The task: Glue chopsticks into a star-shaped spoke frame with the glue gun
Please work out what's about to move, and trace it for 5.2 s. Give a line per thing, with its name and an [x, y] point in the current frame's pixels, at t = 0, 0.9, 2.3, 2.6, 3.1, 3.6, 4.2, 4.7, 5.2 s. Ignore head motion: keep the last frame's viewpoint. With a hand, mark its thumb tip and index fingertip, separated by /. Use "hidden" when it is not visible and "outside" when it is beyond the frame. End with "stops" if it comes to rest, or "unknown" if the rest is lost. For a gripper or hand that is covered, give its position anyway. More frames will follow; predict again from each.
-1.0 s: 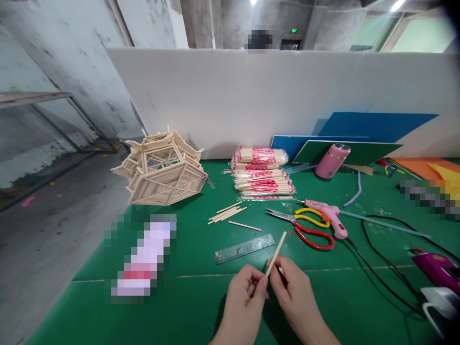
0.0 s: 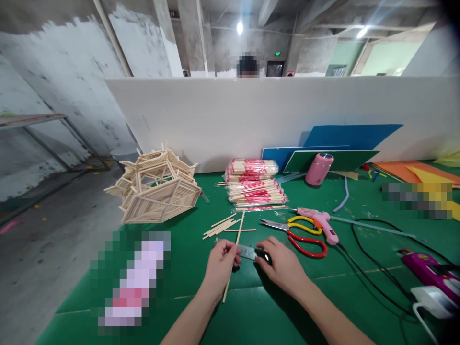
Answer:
wooden chopstick: [234, 257] [246, 269] [245, 267] [245, 267] [253, 268] [255, 272] [258, 278] [256, 273] [250, 265]
wooden chopstick: hidden [272, 257] [272, 276] [265, 270] [254, 261] [256, 275] [261, 281] [258, 276] [252, 266]
clear plastic ruler: [247, 252] [239, 242] stops
left hand: [240, 245]/[239, 251] [251, 255]/[248, 264] [248, 253]/[246, 262] [249, 255]/[246, 262] [256, 261]/[252, 269] [262, 271]/[255, 278] [263, 275]/[256, 283] [262, 269]/[253, 278] [256, 260]/[251, 268]
right hand: [261, 253]/[257, 246] [257, 253]/[255, 261] [262, 248]/[255, 259] [260, 248]/[256, 273] [257, 251]/[250, 257] [264, 265]/[263, 276] [271, 272]/[269, 285] [266, 266]/[265, 279] [291, 250]/[297, 265]

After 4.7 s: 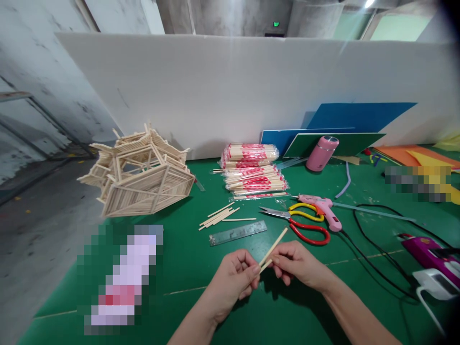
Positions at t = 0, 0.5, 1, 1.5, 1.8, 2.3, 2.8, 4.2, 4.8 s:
wooden chopstick: [258, 267] [251, 259] [259, 258] [226, 238] [227, 239] [228, 237] [232, 242] [240, 244] [239, 245]
wooden chopstick: [261, 270] [254, 259] [268, 276] [282, 274] [282, 274] [282, 274] hidden hidden hidden
clear plastic ruler: [238, 233] [238, 233] [238, 233] [242, 232] [241, 234] [263, 219] [245, 238] stops
left hand: [265, 264]/[255, 272] [258, 253]/[252, 261] [264, 252]/[261, 260] [234, 226]/[230, 231] [231, 228]/[229, 234] [231, 226]/[230, 231] [238, 229]/[231, 234] [244, 233]/[242, 236] [244, 232]/[243, 236]
right hand: [268, 259]/[268, 272] [294, 240]/[300, 254] [273, 242]/[274, 257] [260, 238]/[259, 235] [249, 237]/[244, 230] [262, 217]/[258, 224] [245, 242]/[246, 252] [249, 241]/[247, 250] [249, 240]/[248, 251]

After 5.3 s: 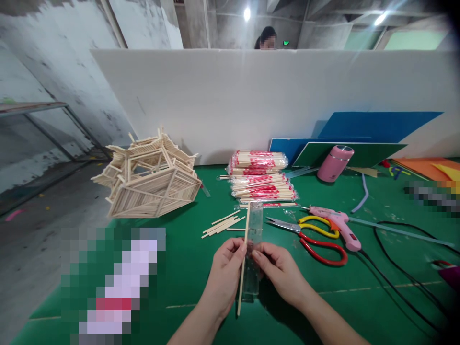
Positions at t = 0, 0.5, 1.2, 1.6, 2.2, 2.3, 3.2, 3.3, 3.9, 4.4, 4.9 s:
wooden chopstick: [244, 258] [244, 258] [244, 259] [244, 259] [245, 261] [246, 262] [245, 262] [245, 261] [246, 264] [250, 270] [251, 273]
clear plastic ruler: [254, 251] [254, 251] [253, 251] [254, 250] [253, 252] [254, 253] [253, 253] [253, 253] [254, 255] [260, 261] [261, 266]
left hand: [249, 243]/[250, 248] [248, 243]/[250, 247] [249, 244]/[251, 247] [250, 245]/[250, 249] [251, 246]/[246, 253] [251, 246]/[246, 255] [252, 245]/[249, 253] [252, 245]/[249, 252] [253, 248]/[250, 252] [259, 252]/[255, 258] [261, 254]/[257, 261]
right hand: [255, 253]/[253, 266] [254, 254]/[254, 266] [255, 253]/[256, 267] [255, 254]/[254, 265] [253, 253]/[256, 266] [253, 253]/[257, 266] [253, 254]/[256, 265] [253, 254]/[256, 266] [253, 255]/[263, 269] [260, 247]/[258, 250] [258, 247]/[254, 246]

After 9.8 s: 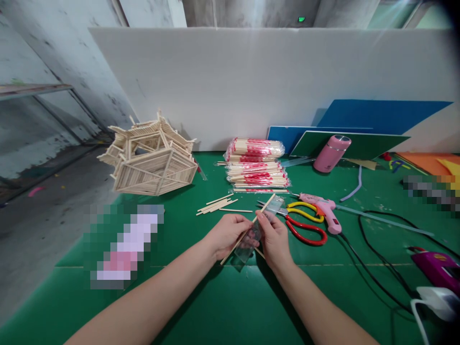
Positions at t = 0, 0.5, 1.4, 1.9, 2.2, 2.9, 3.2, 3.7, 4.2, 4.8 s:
wooden chopstick: [248, 229] [248, 230] [248, 230] [247, 230] [245, 230] [241, 223] [234, 224] [233, 225] [230, 228] [229, 228]
clear plastic ruler: [257, 232] [256, 233] [256, 233] [256, 232] [255, 231] [250, 230] [242, 230] stops
left hand: [258, 222]/[254, 227] [258, 221]/[253, 226] [259, 220]/[252, 226] [257, 221]/[253, 227] [257, 221]/[251, 226] [251, 219]/[248, 227] [242, 222]/[240, 231] [240, 224]/[236, 229] stops
right hand: [260, 215]/[258, 217] [260, 215]/[258, 217] [259, 215]/[257, 217] [258, 215]/[256, 217] [258, 215]/[254, 212] [256, 215]/[248, 209] [246, 229]/[242, 224] stops

